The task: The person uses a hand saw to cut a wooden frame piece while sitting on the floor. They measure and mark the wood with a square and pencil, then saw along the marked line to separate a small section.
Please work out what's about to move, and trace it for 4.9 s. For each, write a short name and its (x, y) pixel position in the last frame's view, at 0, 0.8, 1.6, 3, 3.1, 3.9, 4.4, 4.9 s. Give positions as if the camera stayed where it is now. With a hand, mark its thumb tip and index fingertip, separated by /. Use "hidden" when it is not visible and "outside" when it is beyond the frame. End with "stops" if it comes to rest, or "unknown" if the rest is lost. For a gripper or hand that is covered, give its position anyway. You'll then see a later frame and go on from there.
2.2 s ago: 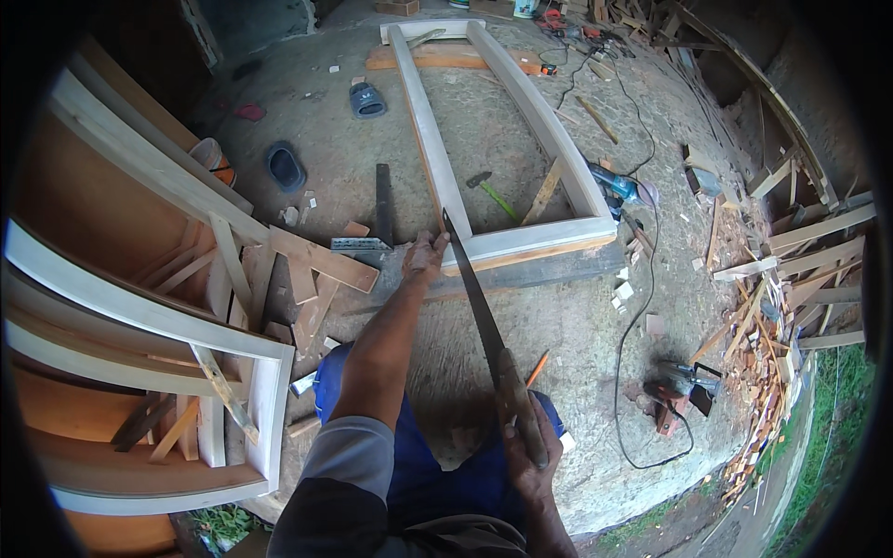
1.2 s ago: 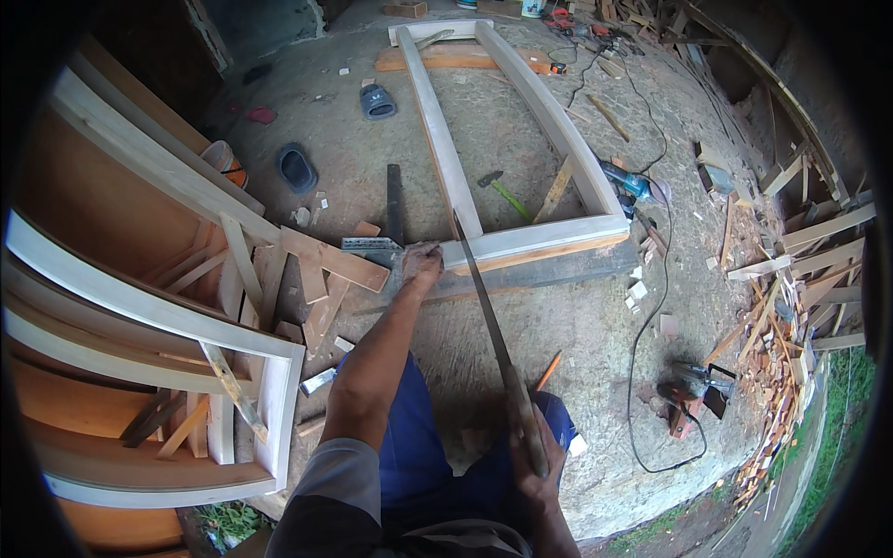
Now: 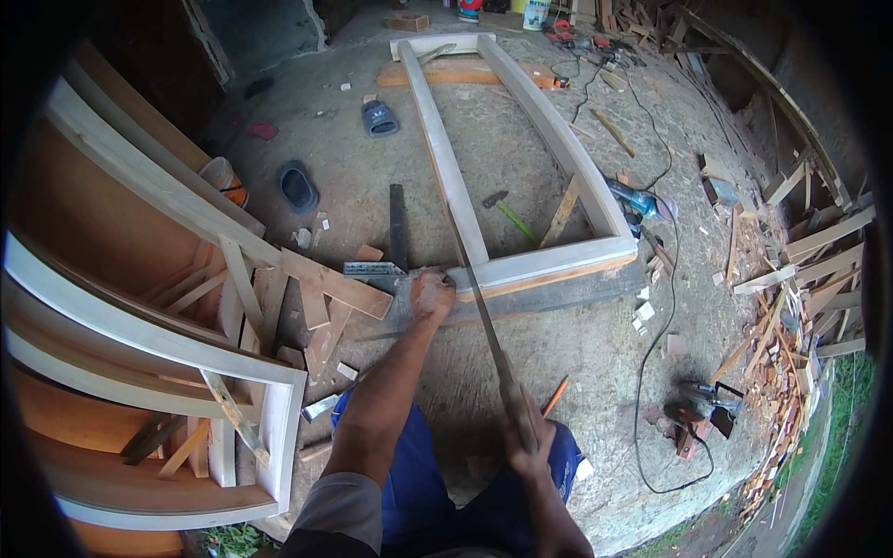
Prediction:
hand saw with wooden handle: (491, 335) (488, 363) (516, 287) (512, 373) (514, 376) (497, 360) (492, 375) (496, 380)
left hand: (442, 279)/(441, 275) (437, 280)/(435, 278) (460, 299)/(452, 266) (439, 265)/(428, 267) (443, 264)/(434, 268) (539, 429)/(540, 417) (538, 439)/(541, 432) (540, 446)/(540, 440)
right hand: (502, 421)/(513, 391) (505, 446)/(516, 419) (531, 387)/(554, 352) (539, 469)/(558, 430) (544, 468)/(557, 431) (539, 457)/(542, 423) (525, 473)/(542, 434) (527, 476)/(536, 440)

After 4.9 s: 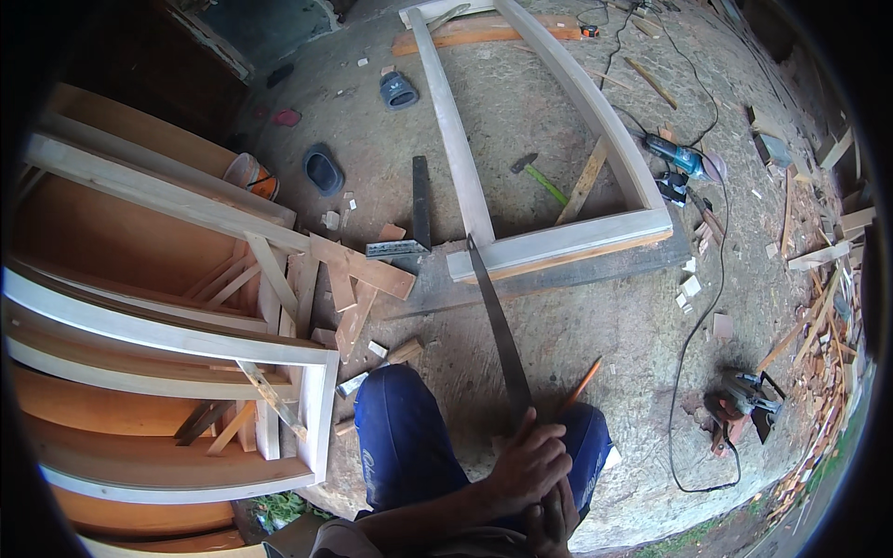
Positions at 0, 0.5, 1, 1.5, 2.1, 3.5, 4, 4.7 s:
hand saw with wooden handle: (512, 370) (510, 368) (514, 356) (478, 277) (477, 222) (484, 254) (483, 253) (487, 315)
left hand: (552, 444)/(552, 438) (548, 449)/(552, 442) (557, 436)/(559, 429) (440, 261)/(439, 237) (452, 264)/(457, 256) (449, 264)/(454, 250) (452, 266)/(456, 253) (444, 267)/(448, 256)
right hand: (531, 475)/(546, 439) (525, 475)/(543, 440) (536, 462)/(556, 424) (496, 359)/(515, 329) (496, 298)/(507, 274) (498, 338)/(507, 314) (501, 337)/(512, 310) (508, 386)/(517, 359)

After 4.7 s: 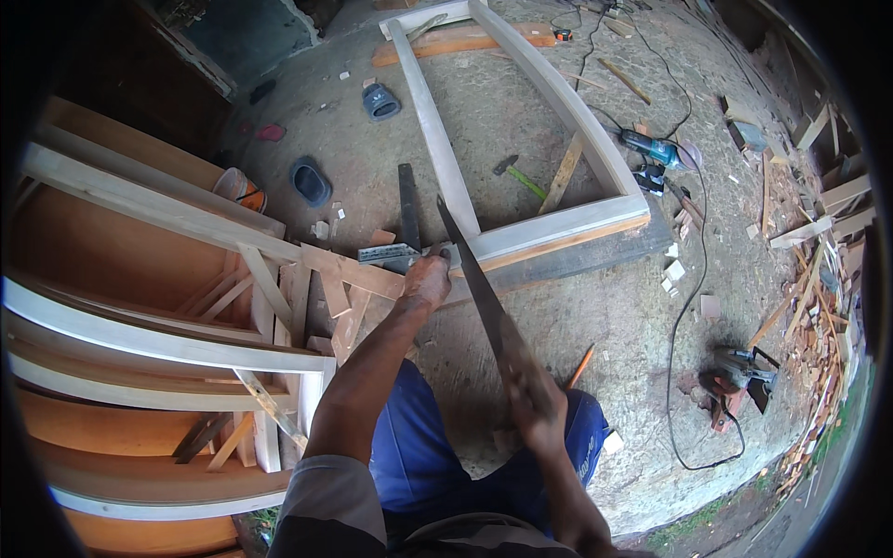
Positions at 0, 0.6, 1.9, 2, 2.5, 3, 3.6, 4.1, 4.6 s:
hand saw with wooden handle: (488, 307) (509, 378) (475, 231) (478, 268) (473, 271) (471, 264) (504, 334) (513, 352) (504, 349)
right hand: (513, 375)/(520, 348) (524, 442)/(531, 412) (495, 281)/(498, 270) (506, 331)/(505, 313) (500, 336)/(503, 318) (496, 337)/(501, 315) (522, 394)/(530, 362) (528, 411)/(532, 384) (521, 409)/(525, 386)

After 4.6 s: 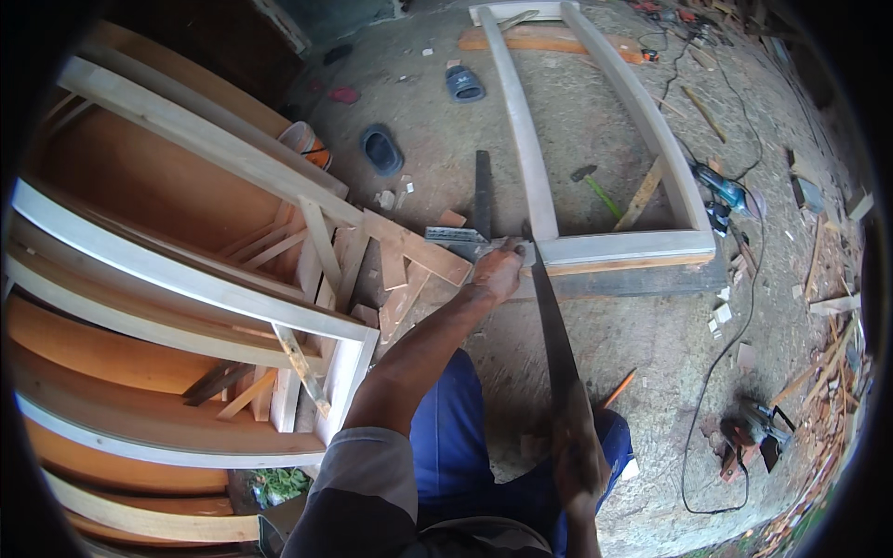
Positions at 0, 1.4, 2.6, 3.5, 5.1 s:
hand saw with wooden handle: (560, 356) (547, 241) (551, 360) (544, 265) (782, 432)
small pale wood end piece: (525, 254) (525, 254) (525, 254) (530, 255) (696, 368)
left hand: (508, 268)/(516, 251) (513, 267)/(523, 252) (512, 258)/(514, 255) (514, 269)/(519, 251) (665, 352)/(667, 347)
right hand: (565, 418)/(571, 396) (563, 316)/(562, 313) (552, 438)/(564, 406) (553, 336)/(557, 326) (689, 508)/(726, 506)

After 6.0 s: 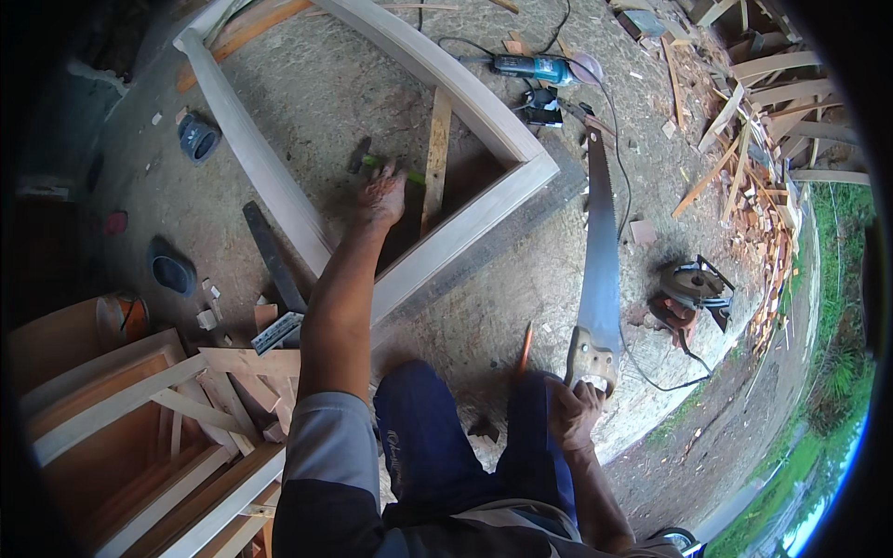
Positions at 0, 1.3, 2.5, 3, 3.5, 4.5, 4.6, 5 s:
hand saw with wooden handle: (600, 272) (623, 267) (650, 47) hidden hidden hidden hidden (113, 40)
metal try square: (282, 275) (288, 277) (205, 391) hidden hidden hidden hidden hidden
orange pencil: (526, 349) (549, 402) (576, 454) (728, 443) (191, 92) (94, 88) (90, 87) (96, 63)
left hand: (394, 192)/(401, 171) (314, 321)/(300, 308) (335, 477)/(287, 458) unknown
right hand: (554, 394)/(547, 385) (570, 369)/(565, 361) (544, 380)/(534, 321) outside/(447, 50) (202, 56)/(208, 67) (129, 41)/(133, 49) (119, 47)/(122, 56) (116, 46)/(114, 55)

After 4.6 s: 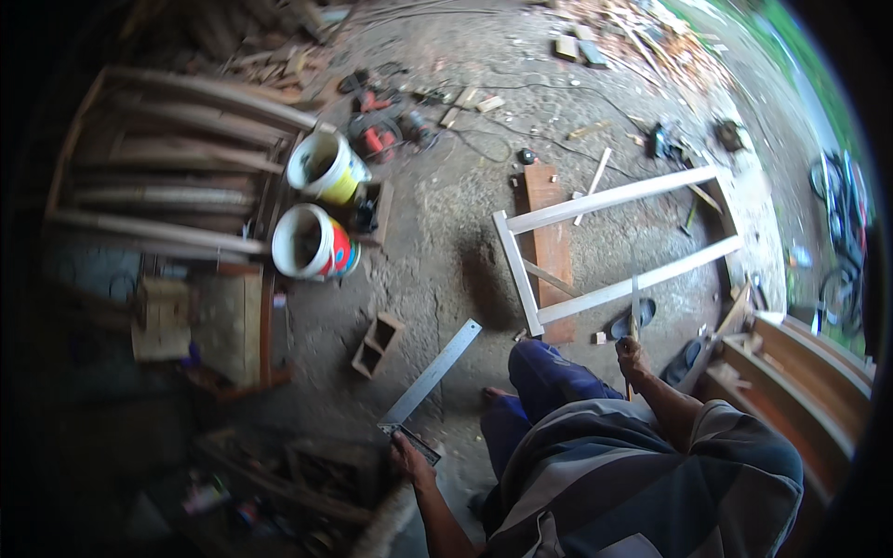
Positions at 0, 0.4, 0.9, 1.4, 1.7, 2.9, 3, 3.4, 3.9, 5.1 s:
hand saw with wooden handle: (635, 310) (598, 364) (519, 384) (485, 377) (489, 377) (497, 373) stops
metal try square: (421, 386) (418, 260) (524, 185) (538, 306) (555, 316) (553, 312) (553, 313) (553, 313) (556, 313) (528, 231)
orange pencil: (628, 385) (540, 423) hidden hidden hidden (493, 341) (496, 340) (505, 346) (524, 335) (484, 315)
left hand: (396, 432)/(404, 429) (367, 267)/(373, 274) (486, 221)/(497, 205) (502, 302)/(514, 307) (520, 310)/(531, 317) (516, 306)/(532, 315) (516, 307)/(532, 316) (516, 308)/(532, 317) (517, 308)/(532, 317) (510, 250)/(509, 254)
right hand: (617, 344)/(619, 345) (557, 383)/(560, 388) (473, 367)/(474, 371) (448, 354)/(450, 358) (459, 350)/(460, 354) (505, 347)/(513, 347) (506, 346)/(515, 346) (520, 341)/(524, 338) (530, 329)/(533, 330) (487, 303)/(487, 306)

